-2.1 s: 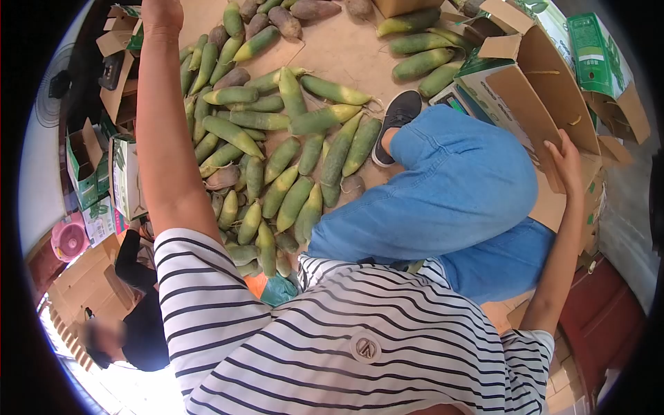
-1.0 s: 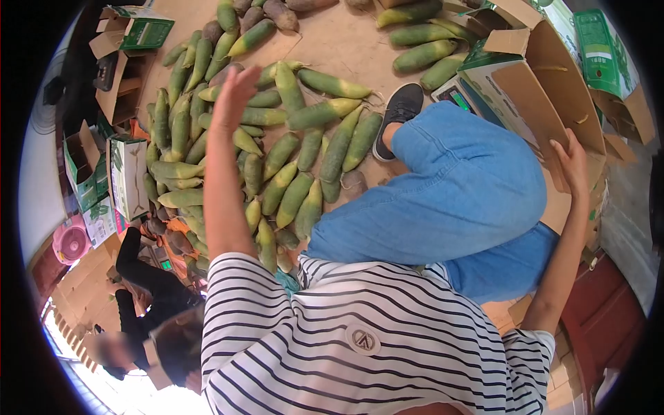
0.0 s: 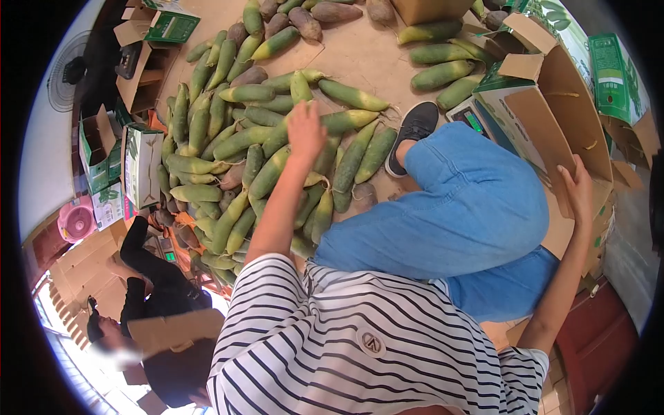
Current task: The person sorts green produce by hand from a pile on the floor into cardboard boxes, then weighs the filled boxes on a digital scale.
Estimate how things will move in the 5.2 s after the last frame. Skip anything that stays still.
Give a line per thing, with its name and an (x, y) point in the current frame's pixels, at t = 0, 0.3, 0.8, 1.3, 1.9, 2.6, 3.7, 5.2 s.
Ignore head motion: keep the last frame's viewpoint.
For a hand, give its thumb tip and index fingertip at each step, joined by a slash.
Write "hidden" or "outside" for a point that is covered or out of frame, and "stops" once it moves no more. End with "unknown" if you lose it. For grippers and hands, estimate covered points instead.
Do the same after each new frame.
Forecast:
green and white cardboard box: (548, 122) (547, 122) (556, 118) (559, 104) (555, 126) (576, 135) (549, 121) (549, 125)
green radish: (277, 137) (294, 120) (364, 96) (603, 164) hidden hidden hidden hidden
green radish: (343, 121) (343, 121) (343, 121) (343, 121) (345, 127) (535, 113) hidden hidden
green radish: (269, 172) (269, 172) (269, 172) (269, 172) (269, 172) (269, 172) (278, 162) hidden
left hand: (321, 126)/(312, 102) (290, 138)/(281, 124) (359, 112)/(347, 82) (597, 148)/(612, 133) (329, 143)/(324, 125) (483, 148)/(497, 97) (280, 181)/(265, 168) (358, 181)/(339, 170)

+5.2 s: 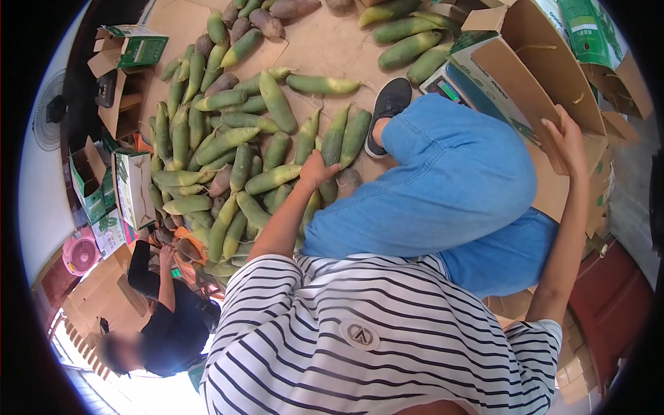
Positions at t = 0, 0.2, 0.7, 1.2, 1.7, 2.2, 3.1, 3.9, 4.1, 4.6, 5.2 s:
green and white cardboard box: (524, 79) (529, 75) (541, 82) (521, 72) (524, 73) (534, 76) (530, 77) (533, 77) (538, 85) (530, 78) (522, 82)
long green radish: (334, 137) (335, 132) (537, 54) (539, 58) hidden hidden hidden hidden hidden hidden hidden
green radish: (272, 178) (272, 178) (272, 178) (272, 178) (272, 177) (309, 137) hidden hidden hidden hidden hidden
thick green radish: (355, 137) (355, 137) (355, 137) (355, 137) (355, 137) (355, 137) (355, 137) (417, 43) (582, 57) (575, 119) hidden
left hand: (338, 167)/(318, 160) (337, 157)/(325, 155) (525, 81)/(541, 33) (354, 156)/(346, 142) (282, 185)/(281, 166) (311, 149)/(305, 126) (356, 141)/(341, 126) (441, 93)/(426, 47) (599, 111)/(608, 63) (407, 87)/(414, 72) (343, 163)/(340, 153)
right hand: (545, 120)/(553, 105) (547, 120)/(554, 105) (550, 123)/(559, 116) (546, 119)/(552, 104) (546, 116)/(552, 100) (550, 121)/(560, 116) (546, 117)/(556, 108) (549, 120)/(559, 117) (549, 123)/(558, 120) (551, 126)/(560, 122) (569, 119)/(576, 114)

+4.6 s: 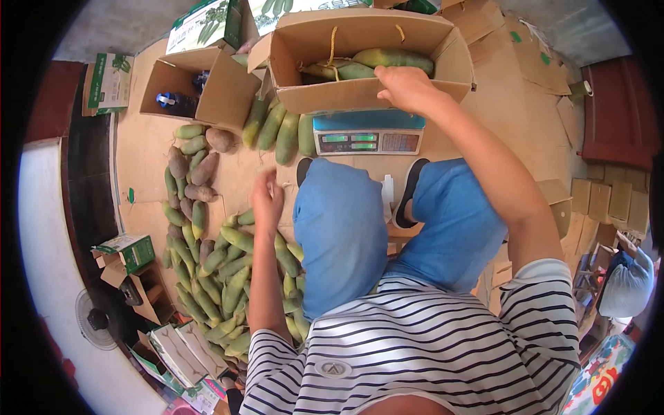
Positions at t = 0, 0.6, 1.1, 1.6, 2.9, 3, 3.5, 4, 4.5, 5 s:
green and white cardboard box: (365, 64) (359, 78) (363, 77) (370, 68) (385, 73) (392, 62) (372, 61) (368, 65) (368, 65) (379, 71)
green radish: (238, 239) (238, 239) (238, 239) (238, 239) (343, 22) outside (339, 54) stops
left hand: (277, 186)/(273, 172) (310, 251)/(304, 246) (318, 261)/(315, 258) (272, 242)/(262, 238) (249, 107)/(207, 89) (280, 67)/(247, 37) (288, 237)/(306, 238) (336, 223)/(305, 194) (324, 213)/(300, 187) (393, 79)/(383, 55)
right hand: (384, 94)/(388, 82) (372, 80)/(383, 62) (384, 98)/(390, 76) (379, 95)/(380, 73) (380, 93)/(382, 72) (380, 94)/(382, 73) (381, 96)/(385, 74) (388, 78)/(374, 49) (469, 200)/(471, 171) (506, 194)/(516, 176)

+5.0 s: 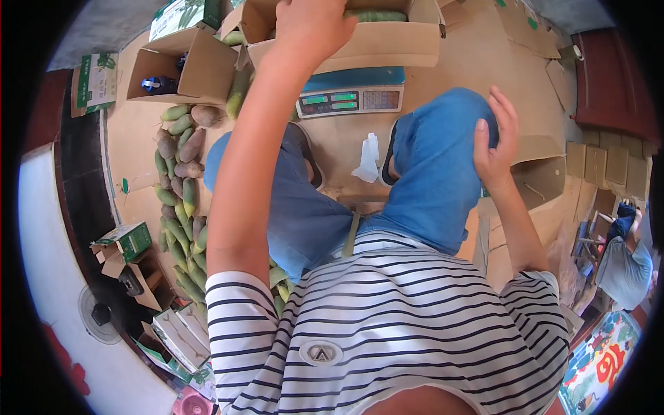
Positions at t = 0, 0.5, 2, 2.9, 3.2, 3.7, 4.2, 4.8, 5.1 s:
green and white cardboard box: (353, 31) (336, 23) (338, 24) (413, 57) (492, 170) (508, 207) (500, 198) stops
green and white cardboard box: (534, 174) (534, 174) (486, 7) (489, 21) (489, 21) (489, 21) (489, 21) (476, 75) (475, 76)
left hand: (350, 20)/(338, 1) (352, 43)/(348, 18) (330, 43)/(329, 31) (419, 97)/(421, 95) (487, 180)/(486, 179) (412, 70)/(412, 62) (374, 84)/(364, 72) (372, 88)/(363, 77) (366, 94)/(359, 83)
right hand: (481, 121)/(487, 99) (539, 187)/(553, 188) outside (467, 50)/(474, 43) (527, 168)/(530, 165) (517, 235)/(514, 242) (488, 61)/(488, 45) (499, 138)/(495, 137) (456, 87)/(465, 85)

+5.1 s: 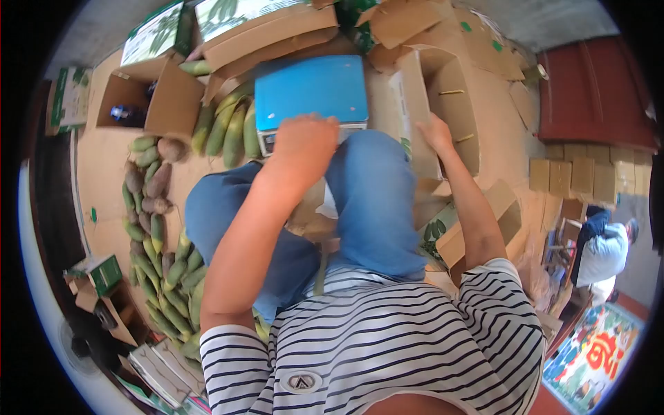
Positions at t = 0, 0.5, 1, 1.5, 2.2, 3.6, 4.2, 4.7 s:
green and white cardboard box: (438, 112) (375, 59) (270, 76) (260, 93) (275, 84) (269, 84) (285, 75) (282, 71)
green radish: hidden hidden (232, 320) (232, 320) (232, 320) (239, 317) (196, 276) (218, 144)
left hand: (330, 146)/(323, 134) (330, 155)/(333, 141) (332, 166)/(334, 145) (307, 155)/(306, 121) (227, 307)/(215, 308) (262, 316)/(251, 296) (206, 272)/(192, 266) (213, 163)/(193, 152)
right hand: (419, 124)/(428, 121) (419, 110)/(417, 99) (322, 96)/(316, 85) (297, 95)/(296, 74) (316, 92)/(315, 78) (315, 102)/(310, 97) (320, 100)/(318, 93) (323, 99)/(314, 86)

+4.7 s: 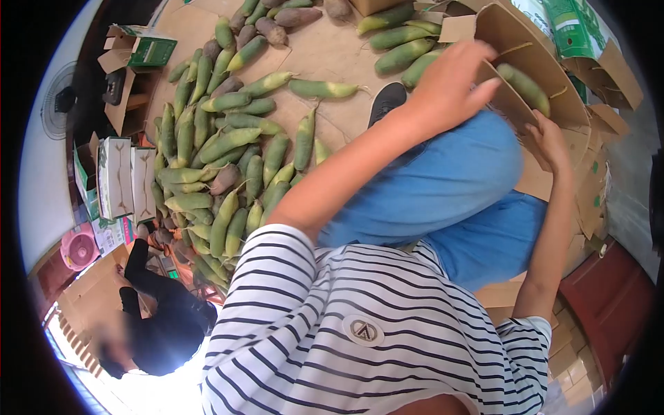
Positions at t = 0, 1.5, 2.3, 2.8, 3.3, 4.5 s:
green and white cardboard box: (524, 75) (505, 76) (547, 100) (503, 74) (518, 76) (513, 73)
green radish: (276, 199) (271, 186) (617, 62) hidden hidden hidden
long green radish: hidden hidden hidden (276, 172) (288, 154) (512, 74)
left hand: (495, 86)/(489, 56) (280, 209)/(263, 201) (514, 63)/(510, 8) (358, 136)/(354, 119) (290, 180)/(272, 170) (297, 158)/(289, 144)

